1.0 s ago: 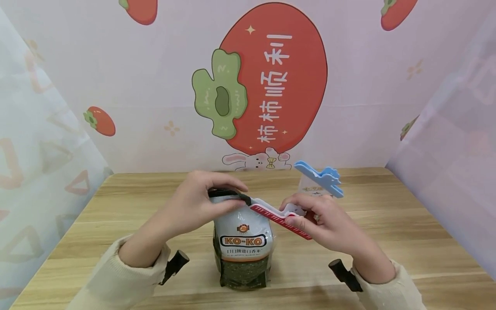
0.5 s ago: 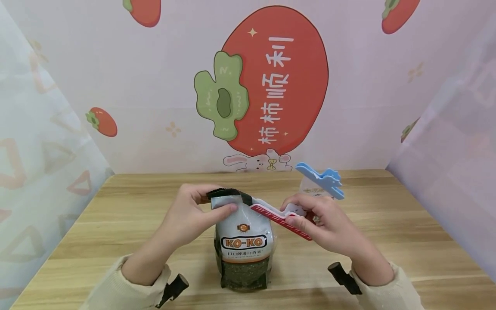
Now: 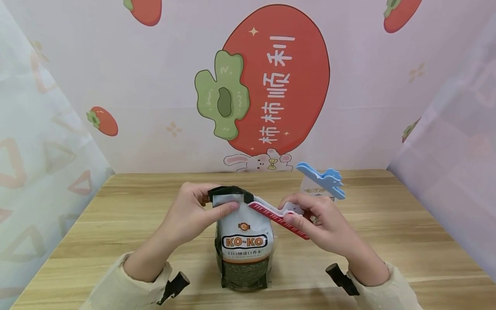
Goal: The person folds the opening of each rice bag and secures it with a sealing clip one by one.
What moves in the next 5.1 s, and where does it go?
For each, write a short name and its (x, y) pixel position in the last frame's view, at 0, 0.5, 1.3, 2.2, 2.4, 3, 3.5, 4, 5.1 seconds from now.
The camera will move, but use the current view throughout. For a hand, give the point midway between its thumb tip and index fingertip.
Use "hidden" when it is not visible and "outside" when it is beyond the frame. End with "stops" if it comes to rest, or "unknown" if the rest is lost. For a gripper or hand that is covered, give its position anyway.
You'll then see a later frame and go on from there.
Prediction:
red and white sealing clip: (281, 215) (278, 215) (268, 210) (261, 206) (257, 203) (250, 199) (251, 199) stops
left hand: (238, 205) (237, 205) (238, 207) (239, 206) (239, 206) (240, 206) (239, 206) (230, 206) (228, 251)
right hand: (283, 216) (281, 214) (271, 209) (264, 205) (262, 203) (254, 199) (257, 199) (269, 203) (268, 251)

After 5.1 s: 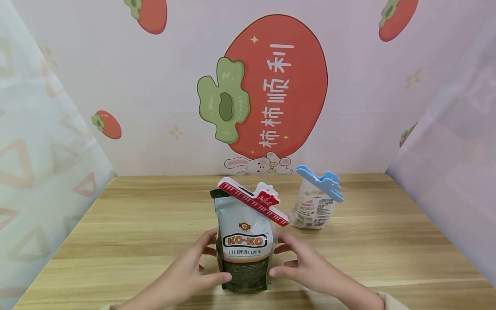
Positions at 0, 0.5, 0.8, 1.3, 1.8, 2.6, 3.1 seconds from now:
KO-KO rice bag: (243, 242) (244, 242) (243, 242) (243, 239) (239, 228) (236, 210) (235, 200)
red and white sealing clip: (255, 200) (255, 200) (254, 199) (253, 197) (250, 188) (246, 173) (244, 164)
left hand: (228, 251) (231, 253) (233, 253) (233, 251) (230, 244) (226, 226) (225, 218)
right hand: (268, 252) (258, 254) (257, 255) (254, 253) (251, 245) (248, 226) (247, 216)

